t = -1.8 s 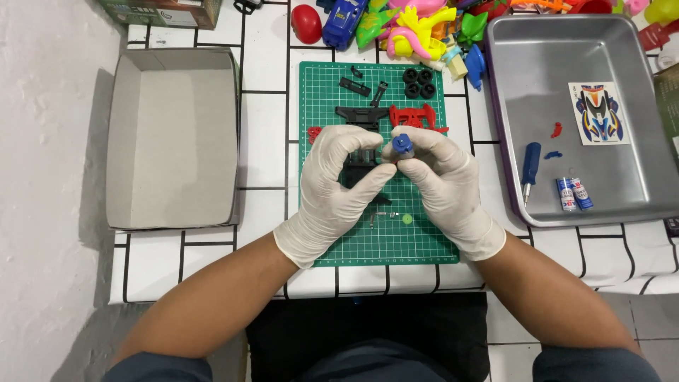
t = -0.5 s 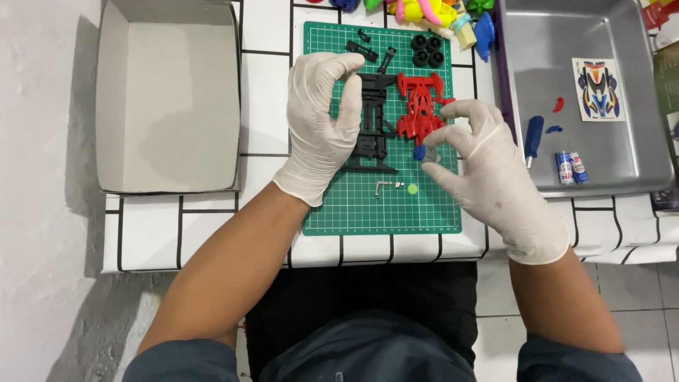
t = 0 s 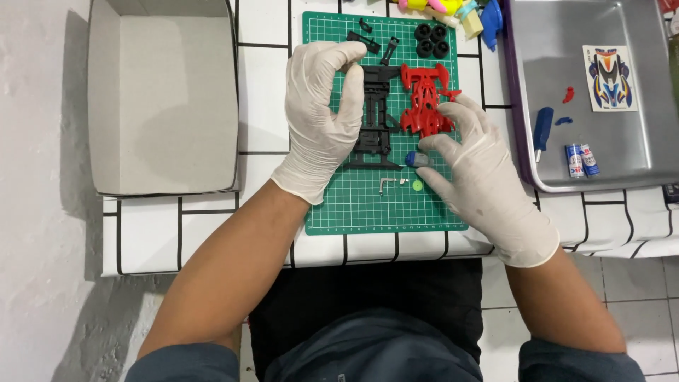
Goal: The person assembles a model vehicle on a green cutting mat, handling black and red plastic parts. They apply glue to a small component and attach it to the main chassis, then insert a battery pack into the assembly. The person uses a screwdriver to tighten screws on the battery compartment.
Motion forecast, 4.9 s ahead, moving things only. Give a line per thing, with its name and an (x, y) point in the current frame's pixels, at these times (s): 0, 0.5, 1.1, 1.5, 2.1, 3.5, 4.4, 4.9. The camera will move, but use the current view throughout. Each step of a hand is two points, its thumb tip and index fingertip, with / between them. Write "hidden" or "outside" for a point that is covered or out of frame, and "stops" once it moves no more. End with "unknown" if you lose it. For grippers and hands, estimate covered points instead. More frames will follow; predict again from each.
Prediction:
long bent metal contact: (388, 180) (390, 183) (391, 186) (392, 188) hidden (386, 107) (384, 131) (381, 132)
left hand: (352, 66)/(359, 52) (346, 64)/(354, 48) (346, 63)/(354, 48) (347, 65)/(356, 48) (350, 68)/(356, 53) (391, 85)/(393, 71) (366, 116)/(373, 81) (363, 158)/(369, 106)
right hand: (418, 166)/(425, 152) (381, 192)/(383, 172) (379, 189)/(382, 183) (392, 190)/(393, 176) (376, 200)/(388, 199) (390, 104)/(393, 96) (386, 129)/(389, 137) (379, 128)/(383, 134)

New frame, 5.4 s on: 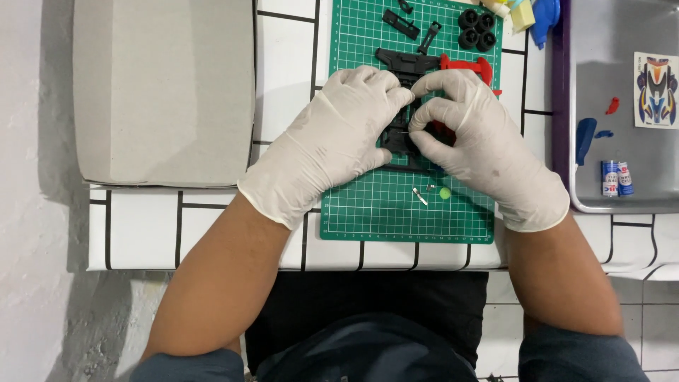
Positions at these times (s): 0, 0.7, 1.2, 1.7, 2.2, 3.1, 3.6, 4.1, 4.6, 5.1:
black model car chassis: (401, 115) (400, 115) (399, 115) (400, 114) (400, 114) (403, 115) (406, 114) (405, 115) (418, 117) (409, 124)
long bent metal contact: (408, 132) (410, 131) (397, 139) (394, 142) (392, 141) (397, 141) (402, 140) stops
small metal contact: (432, 187) (432, 187) (432, 187) (432, 187) (432, 187) (432, 187) (432, 187) (432, 187) (434, 191) (436, 149)
left hand: (385, 159)/(398, 104) (380, 157)/(396, 113) (383, 159)/(395, 117) (381, 159)/(400, 111) (379, 158)/(398, 115) (377, 161)/(399, 111) (379, 160)/(402, 111) (378, 160)/(396, 116) (416, 121)/(422, 110) (451, 124)/(464, 89)
right hand: (413, 128)/(419, 134) (419, 131)/(418, 130) (402, 140)/(410, 135) (410, 142)/(399, 139) (415, 140)/(394, 139) (427, 143)/(403, 137) (437, 141)/(406, 137) (457, 115)/(436, 109) (435, 193)/(442, 184) (460, 100)/(453, 106)

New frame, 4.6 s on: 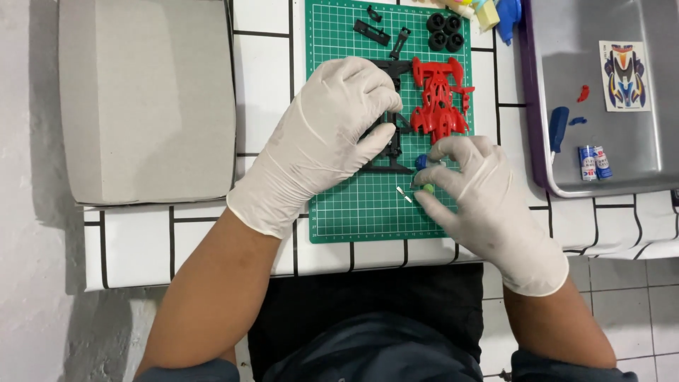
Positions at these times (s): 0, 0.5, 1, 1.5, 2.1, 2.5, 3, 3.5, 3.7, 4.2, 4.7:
black model car chassis: (389, 119) (383, 125) (383, 125) (383, 125) (374, 116) stops
small metal contact: (416, 189) (412, 147) (406, 90) (411, 109) (384, 127) (375, 134) stops
left hand: (387, 123)/(392, 111) (419, 122)/(427, 89) (401, 95)/(409, 84) (410, 110)/(416, 99) (378, 148)/(380, 73) (366, 168)/(376, 89) (365, 164)/(378, 80) (365, 162)/(379, 83) (365, 162)/(378, 82) (366, 161)/(377, 90) (364, 159)/(376, 88)
right hand: (416, 190)/(422, 181) (424, 100)/(418, 106) (416, 98)/(413, 84) (414, 106)/(419, 102) (388, 122)/(390, 126) (380, 129)/(383, 135) (372, 130)/(380, 130) (376, 130)/(381, 133) (376, 129)/(381, 130) (373, 125)/(378, 133) (377, 127)/(382, 138)

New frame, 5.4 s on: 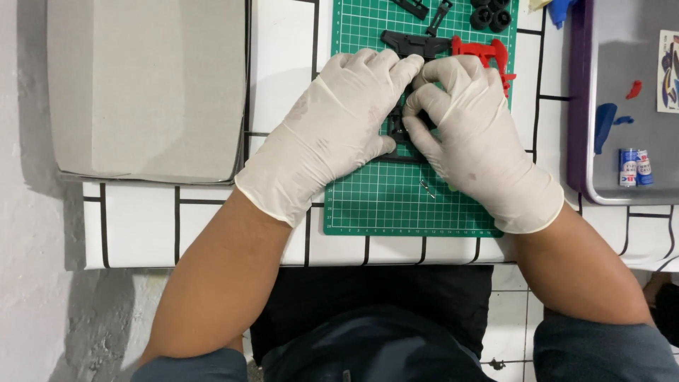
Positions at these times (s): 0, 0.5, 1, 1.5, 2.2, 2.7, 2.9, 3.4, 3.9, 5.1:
small metal contact: (403, 117) hidden hidden hidden (411, 121) (420, 126) stops
flat metal contact strip: (428, 188) (428, 188) (428, 188) (428, 188) (428, 188) (428, 188) (426, 183) (470, 84) (438, 56) (406, 63)
left hand: (388, 147)/(411, 71) (388, 146)/(410, 69) (389, 146)/(408, 72) (389, 146)/(410, 73) (389, 145)/(411, 72) (399, 144)/(426, 62) (419, 76)/(418, 28) (447, 59)/(436, 43) (445, 52)/(439, 47) (396, 64)/(403, 51)
right hand: (408, 114)/(417, 112) (405, 119)/(410, 101) (408, 119)/(412, 103) (406, 118)/(412, 106) (442, 122)/(417, 115) (435, 188)/(442, 173) (425, 184)/(436, 176) (477, 84)/(489, 85) (441, 64)/(450, 43) (424, 60)/(429, 65)

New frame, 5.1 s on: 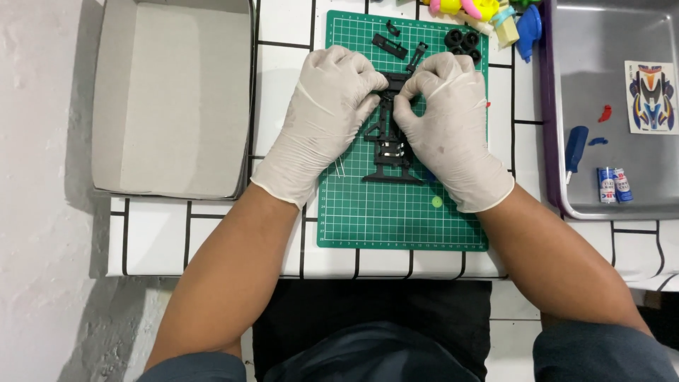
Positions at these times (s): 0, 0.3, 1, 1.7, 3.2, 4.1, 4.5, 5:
black rectangular plastic cover: (389, 46) (389, 46) (389, 46) (389, 46) (387, 46) (409, 71) (411, 74) (399, 82)
left hand: (378, 97)/(383, 87) (379, 99)/(381, 96) (378, 103)/(384, 94) (379, 103)/(383, 97) (364, 70)/(367, 60) (395, 73)/(401, 56) (397, 80)/(405, 61) (382, 88)/(392, 76)
right hand: (402, 93)/(407, 98) (401, 93)/(407, 99) (401, 101)/(410, 87) (403, 97)/(407, 89) (403, 52)/(398, 39) (428, 76)/(421, 57) (423, 80)/(426, 64) (415, 95)/(410, 78)

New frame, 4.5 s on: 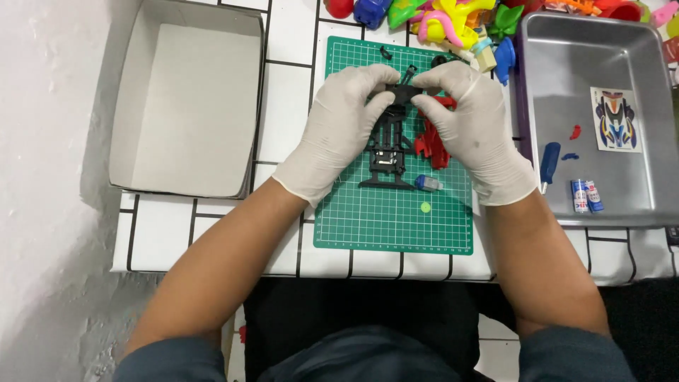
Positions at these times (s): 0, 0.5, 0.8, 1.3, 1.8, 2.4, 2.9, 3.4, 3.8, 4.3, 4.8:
black model car chassis: (389, 139) (389, 139) (389, 138) (390, 138) (391, 139) (393, 140) (389, 138) (392, 120) (389, 109) stops
black rectangular plastic cover: (403, 90) (392, 98) (393, 98) (391, 100) (391, 101) (390, 102) (388, 101) (401, 85) (398, 80) (398, 81) (391, 80)
left hand: (391, 96)/(398, 79) (377, 103)/(387, 93) (379, 108)/(383, 98) (378, 108)/(382, 100) (378, 110)/(380, 107) (380, 106)/(373, 115) (378, 106)/(374, 103) (385, 85)/(384, 82) (376, 76)/(372, 67) (397, 91)/(397, 65) (394, 90)/(392, 67)
right hand: (414, 96)/(416, 82) (407, 110)/(403, 95) (407, 112)/(402, 98) (406, 113)/(401, 99) (402, 111)/(400, 100) (403, 110)/(398, 100) (403, 111)/(399, 104) (415, 97)/(420, 79) (420, 86)/(410, 79) (421, 89)/(399, 76) (418, 96)/(403, 77)

